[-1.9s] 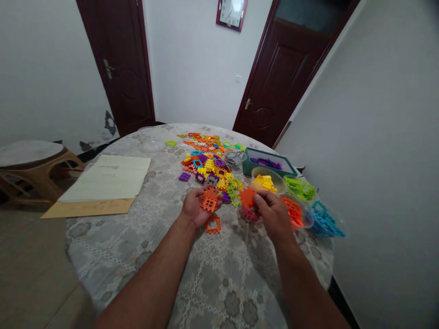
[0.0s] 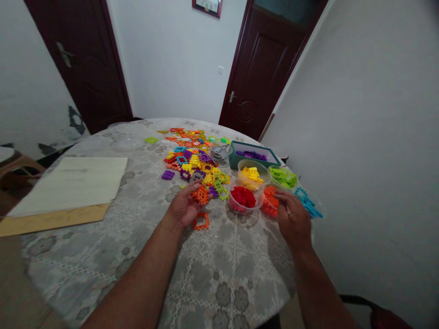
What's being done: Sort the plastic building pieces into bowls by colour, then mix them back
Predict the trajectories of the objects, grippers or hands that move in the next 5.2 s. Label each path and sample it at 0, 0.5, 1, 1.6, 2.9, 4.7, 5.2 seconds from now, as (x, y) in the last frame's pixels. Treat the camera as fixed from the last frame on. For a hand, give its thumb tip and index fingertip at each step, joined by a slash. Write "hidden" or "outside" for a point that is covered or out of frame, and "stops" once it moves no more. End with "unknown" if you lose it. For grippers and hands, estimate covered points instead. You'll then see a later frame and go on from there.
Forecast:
orange square grid piece: (201, 196) (200, 194) (291, 186) hidden hidden hidden hidden
orange gear piece: hidden hidden (202, 190) (204, 189) (243, 199) hidden hidden
left hand: (199, 186)/(199, 181) (202, 186)/(200, 182) (203, 191)/(200, 184) (204, 189)/(201, 185) (220, 200)/(218, 199) (198, 188)/(190, 178) unknown
right hand: (280, 202)/(271, 197) (208, 213)/(198, 201) (293, 197)/(287, 189) (289, 202)/(286, 198) (250, 212)/(244, 204) unknown

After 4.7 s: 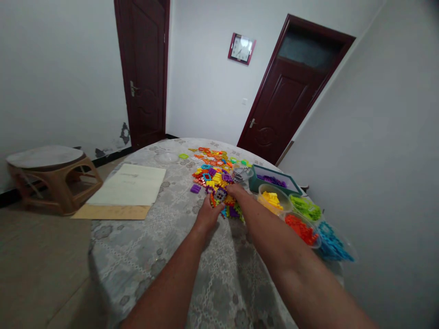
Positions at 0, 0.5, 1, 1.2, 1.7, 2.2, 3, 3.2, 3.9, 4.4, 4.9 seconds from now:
handful of mixed, mostly yellow building pieces: (219, 196) (220, 200) (220, 201) (222, 201) (222, 204) (222, 203) (220, 208) (218, 207) (205, 198) stops

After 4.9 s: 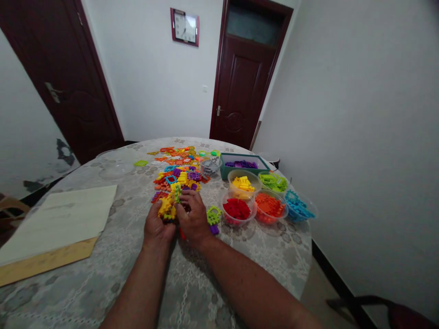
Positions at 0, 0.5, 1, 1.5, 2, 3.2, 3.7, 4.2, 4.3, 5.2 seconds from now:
handful of mixed, mostly yellow building pieces: (169, 205) (171, 205) (170, 204) (182, 207) (184, 213) (192, 222) stops
lime green building piece: (177, 193) (215, 176) (272, 174) hidden hidden hidden hidden hidden hidden hidden
orange square window piece: hidden hidden hidden hidden hidden (194, 199) (209, 190) (275, 192) (279, 196) hidden
yellow gear piece: hidden (175, 211) (175, 210) (186, 215) (188, 219) (193, 231) (192, 235) (191, 230) stops
left hand: (166, 202)/(168, 194) (168, 200)/(168, 196) (167, 198)/(167, 193) (179, 200)/(180, 195) (183, 201)/(185, 197) (192, 207)/(193, 200) (195, 210)/(198, 199) (193, 207)/(195, 194) stops
right hand: (178, 205)/(177, 199) (217, 185)/(216, 181) (278, 178)/(277, 182) (290, 180)/(288, 181) (230, 193)/(224, 189) (231, 182)/(228, 180) (215, 188)/(212, 185) (281, 188)/(276, 186) (285, 191)/(279, 189) (245, 206)/(240, 202)

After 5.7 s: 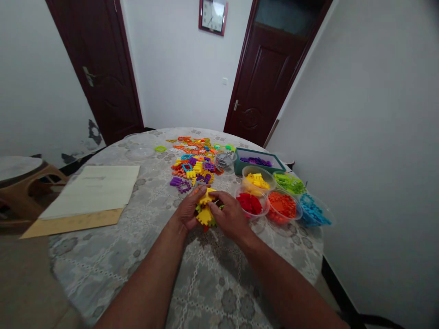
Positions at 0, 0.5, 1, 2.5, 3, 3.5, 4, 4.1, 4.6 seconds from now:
yellow building piece: (210, 193) (224, 181) (259, 179) hidden hidden hidden hidden hidden hidden
yellow building piece: hidden (207, 190) (207, 191) (254, 180) hidden hidden hidden hidden hidden
yellow gear piece: (205, 216) (205, 212) (204, 212) (206, 214) (204, 213) (247, 180) hidden hidden hidden
left hand: (209, 189)/(209, 187) (203, 186)/(206, 184) (204, 190)/(206, 184) (205, 192)/(208, 184) (204, 192)/(206, 184) (206, 190)/(207, 185) (204, 184)/(209, 187) (203, 183)/(210, 187) (199, 182)/(213, 190)
right hand: (210, 204)/(207, 196) (230, 185)/(228, 181) (271, 172)/(267, 168) (259, 176)/(258, 169) (213, 214)/(204, 212) (252, 180)/(249, 175) (244, 183)/(239, 179) (228, 193)/(221, 188) (218, 194)/(210, 191)

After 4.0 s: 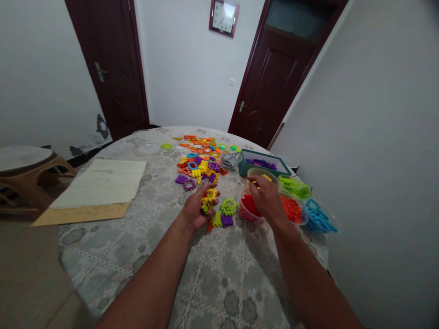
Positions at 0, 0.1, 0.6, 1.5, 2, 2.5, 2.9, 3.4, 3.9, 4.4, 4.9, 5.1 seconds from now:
handful of mixed, mostly yellow building pieces: (209, 201) (209, 201) (210, 207) (206, 202) (208, 203) (209, 201) (209, 200) (210, 204) (215, 208) (209, 202) stops
lime green gear piece: hidden hidden (209, 208) (209, 198) (214, 198) (283, 178) hidden hidden hidden hidden hidden hidden
small lime green piece: hidden hidden hidden hidden hidden hidden hidden (217, 193) (221, 196) (290, 179) hidden hidden
orange building piece: hidden hidden hidden hidden hidden (211, 199) (211, 199) (212, 203) (217, 209) (213, 200) (214, 200) (216, 200)
left hand: (210, 183)/(215, 186) (209, 182)/(215, 186) (205, 180)/(218, 189) (211, 191)/(214, 186) (213, 191)/(216, 185) (214, 191)/(217, 186) (214, 192)/(217, 186) (216, 194)/(220, 184) (221, 203)/(227, 188) (215, 194)/(219, 187) (215, 195)/(218, 188) (216, 194)/(216, 190)
right hand: (250, 184)/(245, 180) (234, 194)/(227, 188) (224, 193)/(216, 190) (211, 213)/(208, 208) (216, 210)/(214, 207) (292, 179)/(288, 179) (316, 187)/(312, 186) (259, 193)/(254, 189) (229, 197)/(224, 195) (298, 177)/(294, 175) (309, 182)/(304, 178) (275, 187)/(270, 184)

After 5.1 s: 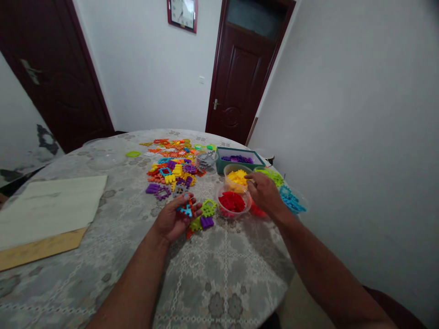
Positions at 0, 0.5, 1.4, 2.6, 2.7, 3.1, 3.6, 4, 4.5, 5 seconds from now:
orange building piece: (192, 205) (194, 204) (267, 192) hidden hidden hidden hidden hidden hidden hidden
blue triangle piece: (186, 210) (188, 213) (182, 206) (185, 207) (186, 208) (193, 206) (286, 188) hidden hidden hidden
left hand: (191, 199)/(191, 194) (194, 199)/(190, 196) (184, 191)/(189, 194) (182, 190)/(192, 196) (184, 190)/(192, 196) (186, 190)/(194, 196) (181, 191)/(192, 194) (178, 190)/(190, 192) (177, 190)/(194, 191) (185, 191)/(195, 196)
right hand: (249, 181)/(244, 179) (194, 209)/(190, 203) (273, 191)/(270, 184) (189, 220)/(187, 212) (188, 219)/(188, 212) (195, 217)/(194, 208) (288, 192)/(283, 189) (304, 199)/(299, 196) (252, 224)/(244, 220) (188, 228)/(182, 216)

